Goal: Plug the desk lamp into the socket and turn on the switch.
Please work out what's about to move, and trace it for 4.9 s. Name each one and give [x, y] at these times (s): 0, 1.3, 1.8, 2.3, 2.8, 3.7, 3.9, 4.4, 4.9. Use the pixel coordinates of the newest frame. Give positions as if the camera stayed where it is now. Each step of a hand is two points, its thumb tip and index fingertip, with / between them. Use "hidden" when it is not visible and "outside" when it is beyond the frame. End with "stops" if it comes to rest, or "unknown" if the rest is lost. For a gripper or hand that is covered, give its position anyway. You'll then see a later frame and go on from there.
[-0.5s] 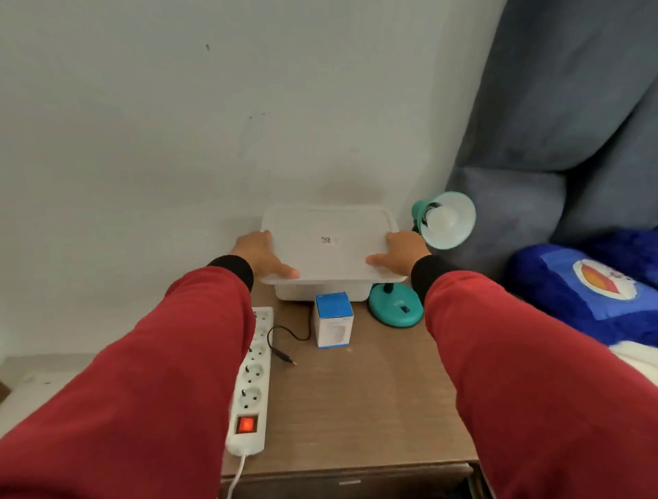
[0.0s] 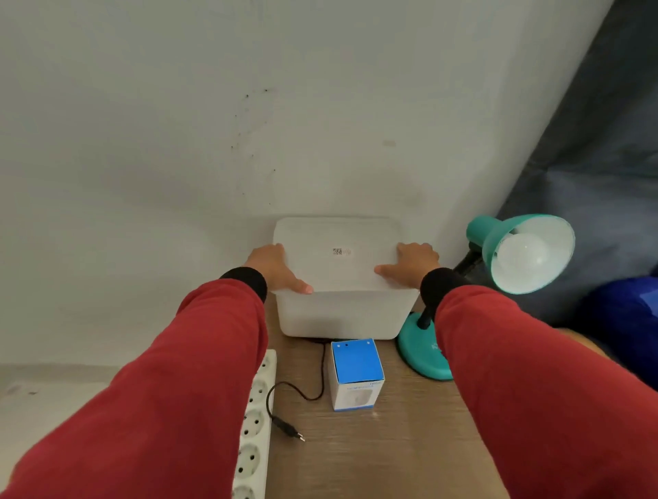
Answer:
black lamp plug with cord: [287, 428] [287, 428] [287, 428] [287, 428] [278, 420] [247, 420] [247, 422] [243, 423] [248, 420]
left hand: [313, 289]/[282, 259] [313, 286]/[280, 247] [274, 311]/[247, 298] [217, 427]/[188, 403] [240, 475]/[232, 459] [241, 470]/[235, 447] [241, 466]/[230, 439] [241, 466]/[230, 434] [239, 470]/[231, 408]
right hand: [376, 266]/[401, 258] [378, 267]/[399, 261] [377, 291]/[385, 284] [315, 408]/[328, 390] [276, 426]/[283, 411] [236, 417]/[250, 414] [236, 423]/[252, 412] [240, 425]/[246, 431] [245, 429]/[252, 416]

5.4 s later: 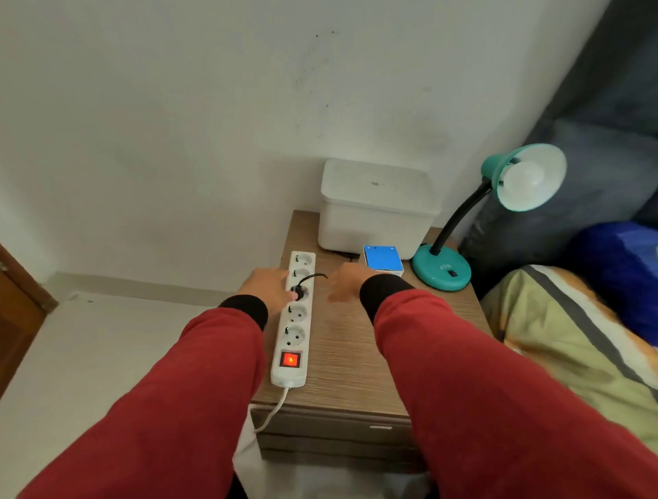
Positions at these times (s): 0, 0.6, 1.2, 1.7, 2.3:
left hand: [297, 292]/[290, 274] [439, 241]/[424, 227] [443, 284]/[435, 269] [431, 284]/[430, 268] [438, 285]/[435, 262]
right hand: [324, 293]/[333, 285] [465, 268]/[467, 255] [462, 281]/[452, 271] [460, 283]/[448, 268] [461, 287]/[450, 267]

